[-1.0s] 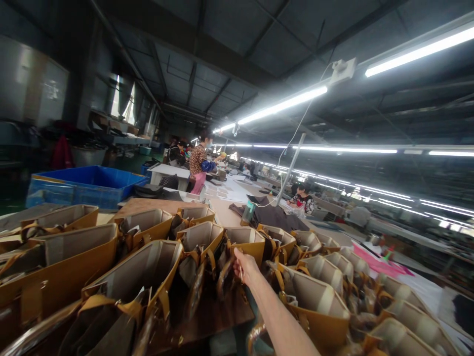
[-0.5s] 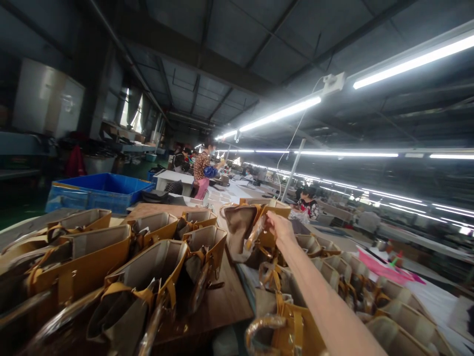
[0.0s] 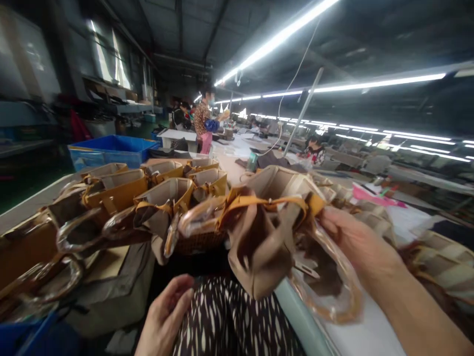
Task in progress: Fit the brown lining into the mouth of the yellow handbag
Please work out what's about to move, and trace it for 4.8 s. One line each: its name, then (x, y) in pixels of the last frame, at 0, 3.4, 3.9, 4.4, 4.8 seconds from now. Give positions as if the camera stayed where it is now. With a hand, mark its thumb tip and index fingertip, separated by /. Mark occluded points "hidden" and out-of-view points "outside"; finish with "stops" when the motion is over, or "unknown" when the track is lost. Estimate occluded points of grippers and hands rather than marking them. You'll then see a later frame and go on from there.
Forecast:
yellow handbag with brown lining: (276, 225) (238, 353) outside outside outside
right hand: (318, 212)/(321, 221) outside/(269, 335) (264, 324)/(268, 321) outside outside

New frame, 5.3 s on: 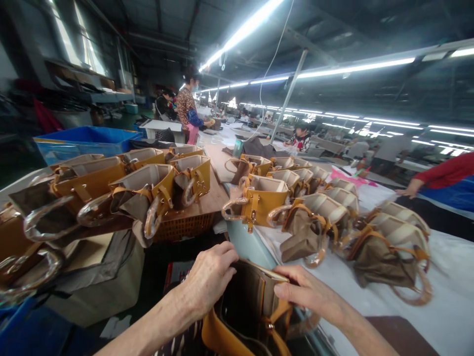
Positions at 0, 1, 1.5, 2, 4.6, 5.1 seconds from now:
yellow handbag with brown lining: (248, 314) (249, 298) (255, 290) (260, 283) (222, 345) (215, 334)
left hand: (230, 268)/(236, 272) (220, 276)/(232, 273) unknown

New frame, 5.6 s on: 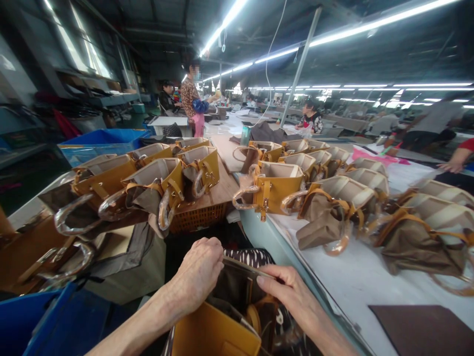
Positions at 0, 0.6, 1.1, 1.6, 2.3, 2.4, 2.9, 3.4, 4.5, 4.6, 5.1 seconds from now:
yellow handbag with brown lining: (226, 314) (222, 307) (221, 306) (222, 307) (223, 309) (222, 309) (220, 312) (212, 313) (216, 304) (223, 299) (227, 307)
left hand: (217, 262)/(218, 269) (216, 262)/(216, 266) (218, 257)/(218, 265) (217, 261)/(225, 269) (220, 267)/(228, 278) (220, 267)/(228, 277) (217, 267)/(226, 277) (219, 272)/(226, 279) (194, 284)/(209, 247) (190, 269)/(208, 250) (200, 274)/(227, 270)
right hand: (258, 277)/(256, 292) (257, 274)/(257, 290) (256, 274)/(254, 290) (259, 274)/(252, 282) (257, 271)/(254, 281) (256, 270)/(255, 283) (253, 272)/(261, 287) (239, 275)/(237, 280) (244, 262)/(233, 267) (249, 259)/(235, 260) (248, 270)/(249, 276)

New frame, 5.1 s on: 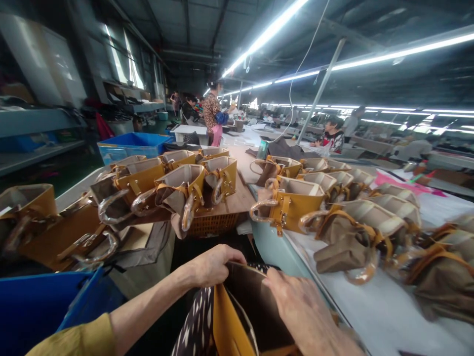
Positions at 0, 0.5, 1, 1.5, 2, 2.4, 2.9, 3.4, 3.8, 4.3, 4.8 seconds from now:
yellow handbag with brown lining: (248, 314) (249, 313) (246, 318) (247, 318) (252, 316) (234, 303) (241, 310) (244, 310) (244, 311) (241, 312) (237, 290)
left hand: (224, 277)/(248, 278) (245, 281)/(249, 273) (247, 280)/(253, 282) (248, 279)/(252, 280) (237, 297)/(242, 267) (227, 265)/(242, 261) (246, 266)/(247, 272) (244, 263)/(245, 272) (246, 265)/(245, 276) (238, 271)/(244, 266) (195, 277)/(208, 272)
right hand: (268, 281)/(269, 288) (269, 276)/(270, 286) (266, 291)/(261, 280) (256, 275)/(257, 286) (252, 279)/(248, 281) (268, 271)/(279, 278) (270, 278)/(281, 288) (255, 264)/(254, 273) (258, 262)/(256, 278) (252, 265)/(245, 269) (250, 244)/(254, 254)

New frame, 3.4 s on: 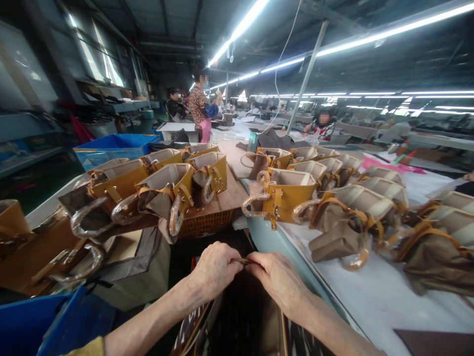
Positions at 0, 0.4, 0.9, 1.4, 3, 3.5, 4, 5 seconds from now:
yellow handbag with brown lining: (238, 316) (238, 318) (236, 319) (229, 297) (228, 320) (232, 326) (239, 328) (234, 324)
left hand: (236, 265)/(239, 274) (239, 267)/(238, 279) (231, 274)/(237, 268) (181, 290)/(197, 281) (200, 285)/(208, 282) (207, 286)/(214, 287) (240, 291)/(240, 297) (203, 283)/(208, 289)
right hand: (248, 264)/(248, 274) (251, 262)/(250, 279) (244, 266)/(238, 271) (241, 245)/(246, 255) unknown

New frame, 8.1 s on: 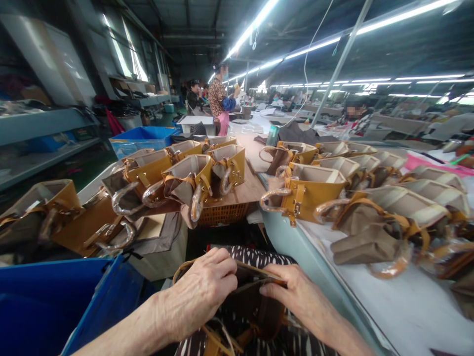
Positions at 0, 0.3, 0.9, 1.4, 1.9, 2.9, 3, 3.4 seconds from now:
yellow handbag with brown lining: (241, 311) (240, 310) (238, 307) (238, 302) (238, 297) (234, 291) stops
left hand: (231, 285)/(228, 299) (228, 286)/(238, 304) (222, 281)/(231, 292) (226, 267)/(224, 278) (218, 255)/(218, 265) (217, 250)/(216, 255) (217, 250)/(216, 254) (221, 250)/(228, 254)
right hand: (265, 288)/(263, 293) (265, 287)/(266, 295) (264, 278)/(259, 283) (264, 265)/(265, 284) (261, 264)/(259, 273) (264, 262)/(261, 274) (264, 263)/(261, 273) (267, 259)/(260, 261)

